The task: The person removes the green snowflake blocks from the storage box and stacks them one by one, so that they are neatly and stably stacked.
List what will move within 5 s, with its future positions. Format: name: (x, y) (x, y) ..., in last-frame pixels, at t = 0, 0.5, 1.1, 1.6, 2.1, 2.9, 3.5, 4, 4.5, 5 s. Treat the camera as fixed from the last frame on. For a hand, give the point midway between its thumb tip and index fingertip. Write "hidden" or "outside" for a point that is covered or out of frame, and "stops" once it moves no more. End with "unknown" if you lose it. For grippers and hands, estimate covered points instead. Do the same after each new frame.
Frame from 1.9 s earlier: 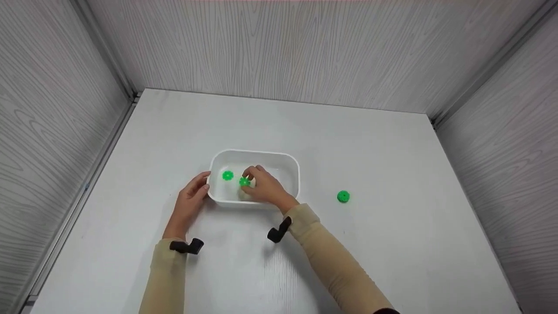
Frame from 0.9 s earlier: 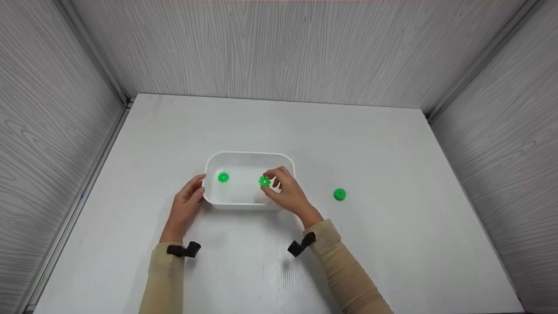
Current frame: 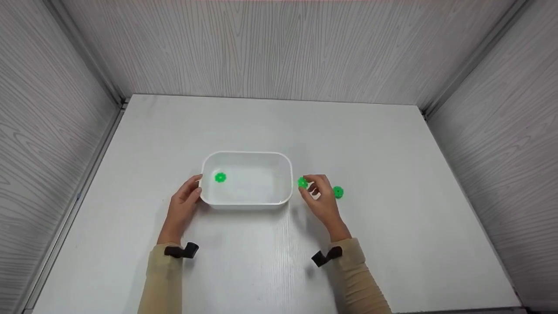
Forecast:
green snowflake block: (303, 182) (332, 187) (339, 190) stops
right hand: (297, 179) (326, 184) (335, 186) (333, 186) (333, 186) (334, 185) (316, 182) (299, 175) (277, 167) (252, 163)

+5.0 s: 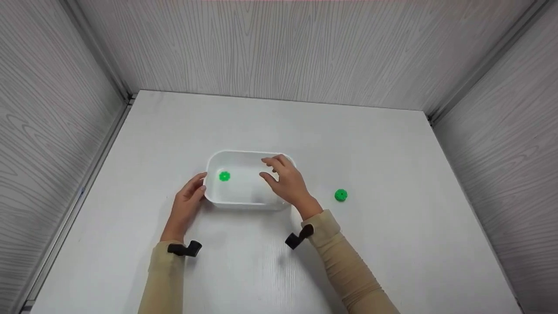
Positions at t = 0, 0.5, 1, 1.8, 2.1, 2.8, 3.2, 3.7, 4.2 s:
right hand: (258, 164) (236, 163) (225, 168) (221, 173) stops

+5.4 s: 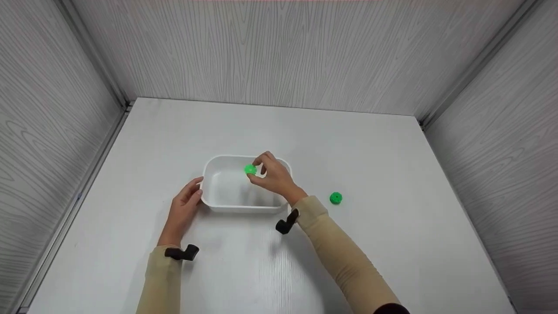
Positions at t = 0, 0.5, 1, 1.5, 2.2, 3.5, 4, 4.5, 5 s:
green snowflake block: (250, 169) (267, 167) (285, 166) (311, 172) (338, 187) (338, 195) stops
right hand: (248, 166) (265, 164) (283, 164) (308, 170) (335, 184) (335, 190) stops

